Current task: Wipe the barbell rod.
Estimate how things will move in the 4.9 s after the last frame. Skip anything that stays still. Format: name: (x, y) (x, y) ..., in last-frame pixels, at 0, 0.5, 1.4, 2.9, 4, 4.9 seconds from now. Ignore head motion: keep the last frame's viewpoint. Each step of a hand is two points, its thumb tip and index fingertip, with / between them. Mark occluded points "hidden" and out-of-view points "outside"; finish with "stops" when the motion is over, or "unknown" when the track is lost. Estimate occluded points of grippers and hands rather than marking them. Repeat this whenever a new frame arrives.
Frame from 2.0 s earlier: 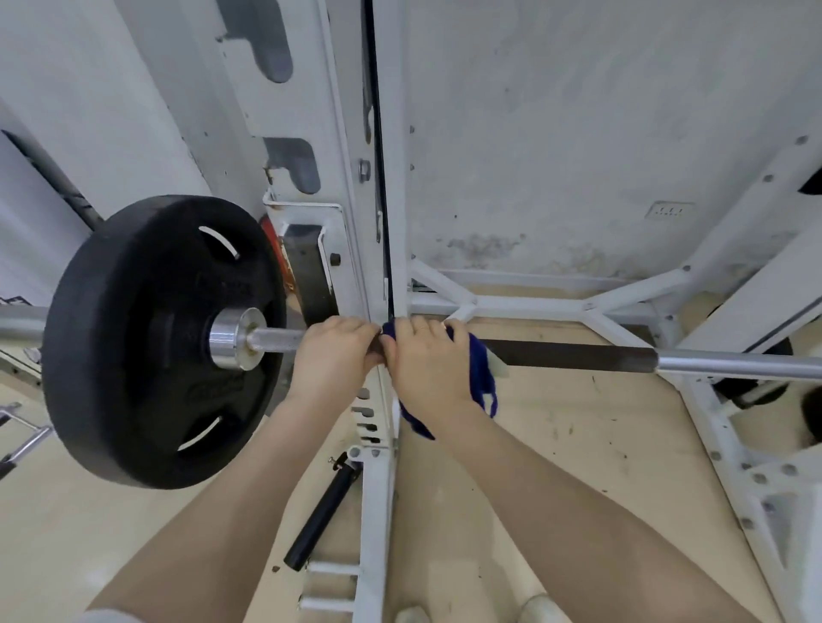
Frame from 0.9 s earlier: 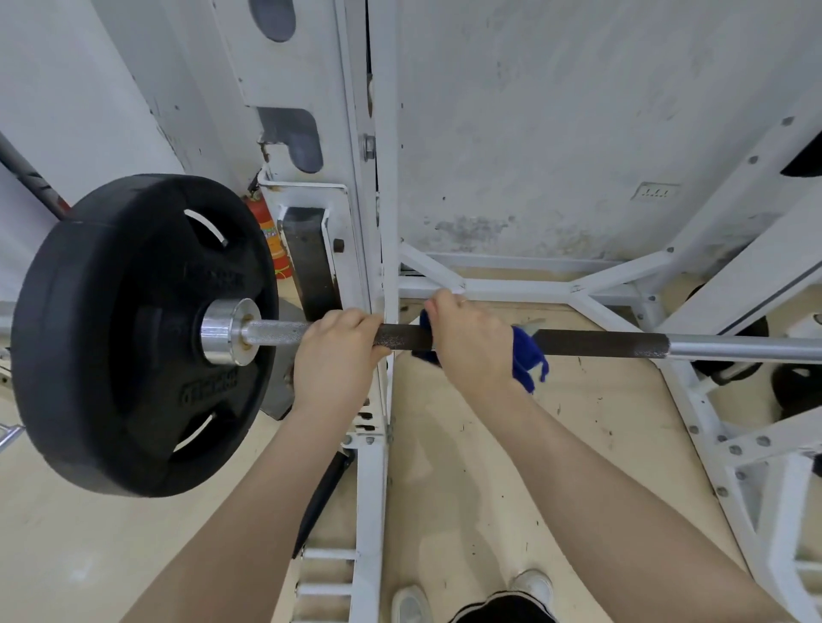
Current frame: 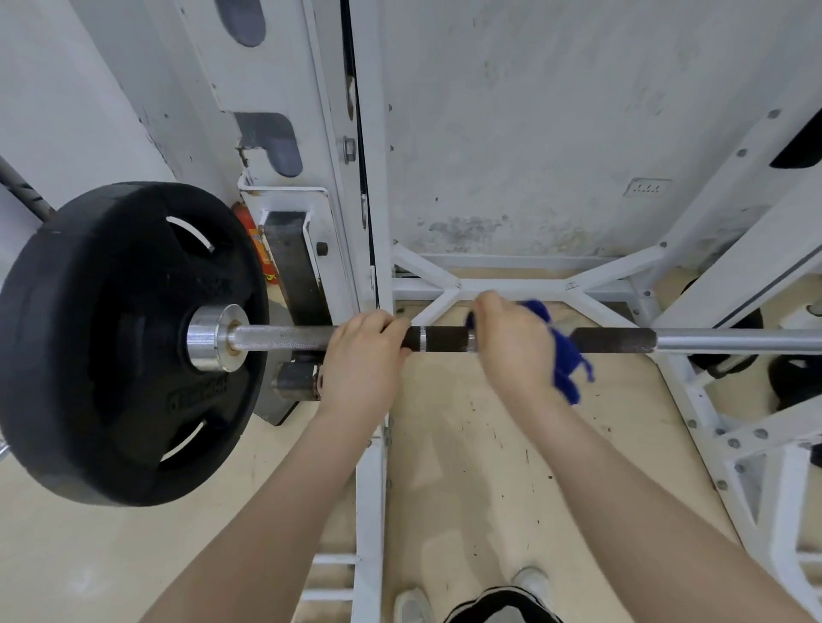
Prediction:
blue cleaning cloth: (555, 349) (624, 353) (630, 371) (519, 394) (517, 323) (545, 325)
left hand: (405, 340)/(403, 320) (469, 352)/(459, 322) (500, 339)/(499, 314) (496, 348)/(497, 364) (393, 339)/(392, 322) (393, 340)/(385, 326)
right hand: (494, 321)/(486, 315) (559, 330)/(550, 320) (668, 311)/(664, 316) (547, 366)/(548, 379) (493, 332)/(487, 317) (561, 339)/(558, 325)

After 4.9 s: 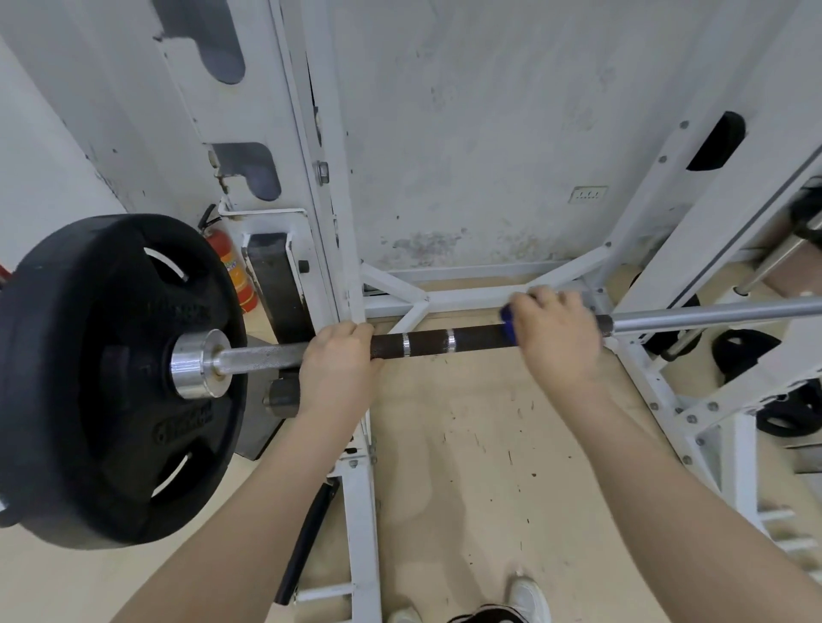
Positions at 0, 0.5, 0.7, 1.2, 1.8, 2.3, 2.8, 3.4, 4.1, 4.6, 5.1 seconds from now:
blue cleaning cloth: (516, 321) (574, 314) (554, 330) (589, 336) (583, 309) (552, 310) (496, 326) (464, 340) (520, 328) (564, 303) (588, 302)
left hand: (378, 349)/(368, 337) (481, 343)/(466, 327) (490, 376)/(470, 348) (487, 349)/(468, 332) (492, 338)/(475, 322) (429, 349)/(430, 314) (352, 370)/(344, 354) (348, 372)/(341, 360) (389, 355)/(378, 319) (480, 345)/(478, 319) (489, 337)/(481, 317)
right hand: (532, 333)/(528, 320) (592, 313)/(583, 296) (518, 325)/(516, 317) (511, 340)/(513, 327) (593, 307)/(589, 299) (559, 296)/(558, 299) (472, 305)/(472, 311) (398, 338)/(397, 328) (496, 338)/(489, 325) (577, 323)/(563, 311) (602, 316)/(592, 308)

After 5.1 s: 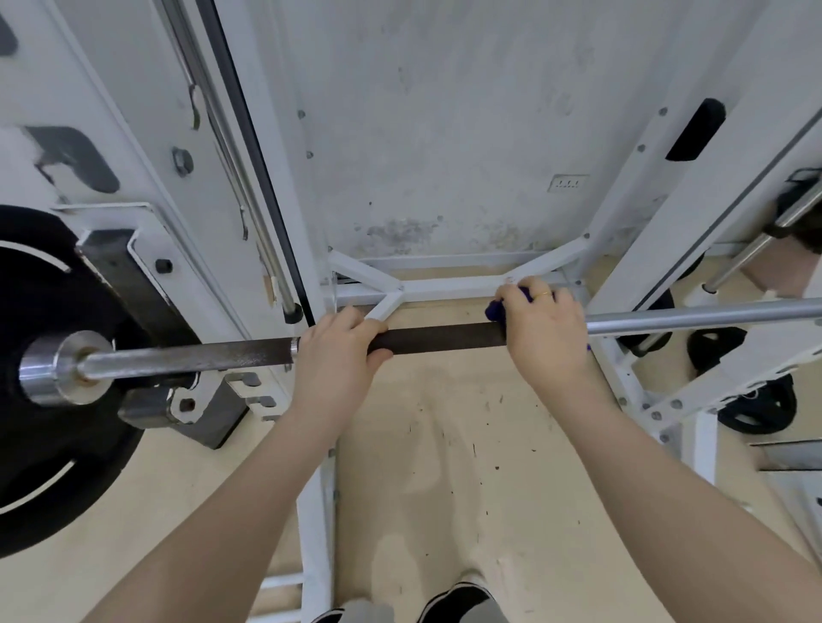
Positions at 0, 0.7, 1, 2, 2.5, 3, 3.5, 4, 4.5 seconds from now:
blue cleaning cloth: (506, 306) (457, 331) (436, 314) (352, 340) (397, 347) (476, 333) (470, 318) (488, 328) (472, 334)
left hand: (389, 343)/(384, 320) (386, 345)/(371, 298) (323, 351)/(323, 322) (243, 374)/(235, 349) (242, 352)/(237, 330) (371, 354)/(375, 322) (405, 345)/(390, 327) (400, 348)/(391, 331) (365, 367)/(384, 333)
right hand: (519, 321)/(509, 311) (424, 349)/(411, 333) (459, 326)/(444, 313) (326, 336)/(321, 325) (355, 347)/(343, 328) (450, 325)/(444, 317) (481, 324)/(474, 320) (453, 330)/(436, 320) (415, 324)/(401, 321)

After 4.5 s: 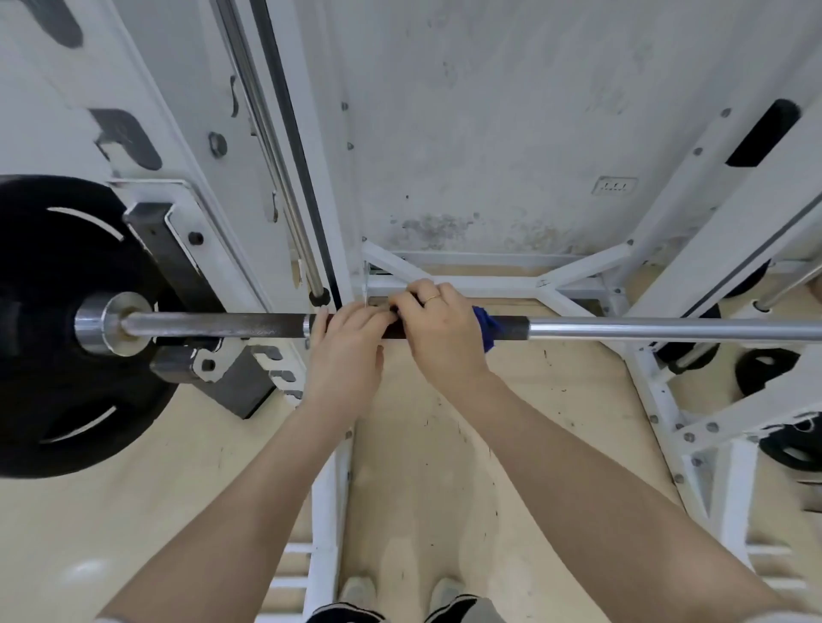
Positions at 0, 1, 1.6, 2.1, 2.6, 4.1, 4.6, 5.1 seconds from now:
blue cleaning cloth: (475, 326) (305, 310) (316, 392) (294, 347) (345, 347) hidden hidden (490, 354)
left hand: (369, 348)/(390, 318) (257, 339)/(255, 324) (258, 331)/(254, 324) (257, 335)/(253, 326) (257, 333)/(255, 326) (365, 353)/(361, 330) (414, 326)/(412, 308) (436, 328)/(434, 309)
right hand: (421, 311)/(407, 308) (301, 341)/(284, 315) (326, 357)/(323, 351) (299, 332)/(290, 334) (364, 341)/(340, 337) unknown

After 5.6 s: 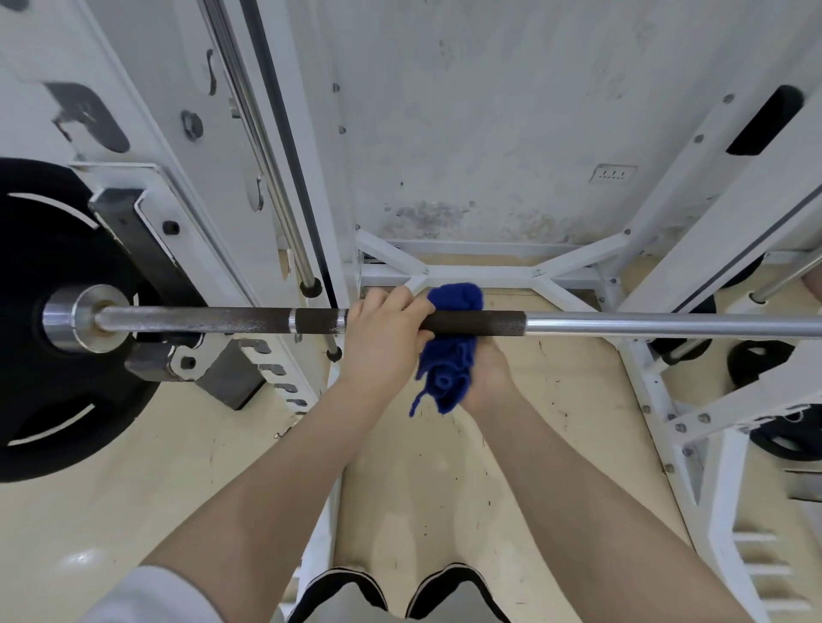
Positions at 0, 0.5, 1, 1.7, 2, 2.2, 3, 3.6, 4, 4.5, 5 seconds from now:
blue cleaning cloth: (450, 348) (359, 352) (285, 359) (538, 456) (731, 496) outside outside outside outside outside outside
left hand: (429, 325)/(428, 305) (306, 321)/(318, 296) (253, 342)/(265, 323) (523, 431)/(516, 383) (659, 461)/(679, 469) (781, 464)/(799, 497) outside outside outside outside outside
right hand: (460, 318)/(443, 319) (377, 319)/(358, 323) (288, 327)/(266, 329) (549, 415)/(543, 420) (771, 469)/(770, 475) outside outside outside outside outside outside

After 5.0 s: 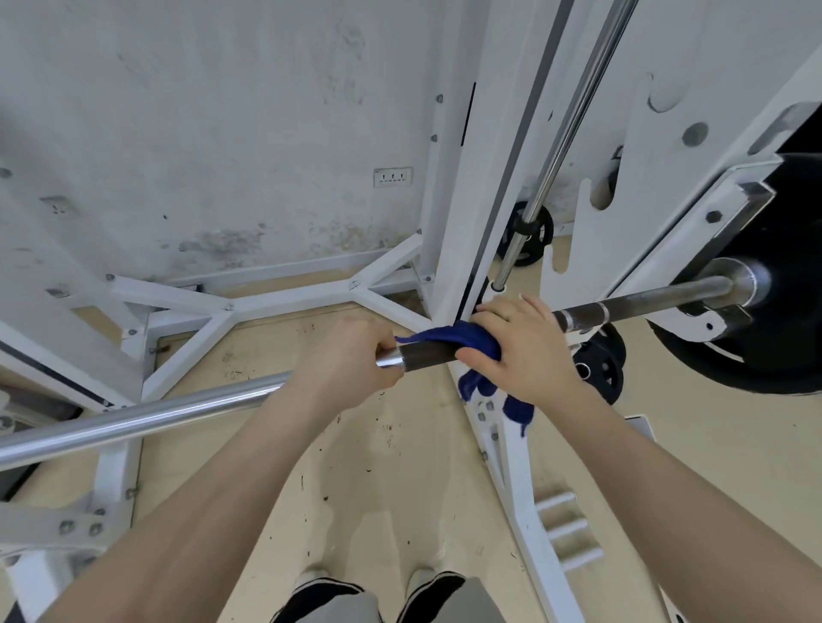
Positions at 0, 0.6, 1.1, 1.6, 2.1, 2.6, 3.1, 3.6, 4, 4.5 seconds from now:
blue cleaning cloth: (483, 360) (499, 350) (470, 362) (478, 356) (488, 359) (528, 341) (589, 321) (605, 326) (600, 330) (515, 345)
left hand: (396, 359)/(392, 351) (440, 353)/(439, 355) (407, 348)/(428, 328) (401, 367)/(387, 330) (405, 367)/(388, 329) (449, 357)/(434, 340) (460, 351)/(452, 336) (455, 354)/(448, 340) (465, 348)/(453, 331) (399, 353)/(396, 296)
right hand: (457, 345)/(474, 331) (554, 297)/(544, 318) (516, 273)/(512, 262) (426, 330)/(434, 356) (411, 330)/(425, 353) (508, 315)/(516, 331) (587, 293)/(592, 308) (578, 279)/(588, 308) (543, 305)/(549, 321) (389, 336)/(399, 356)

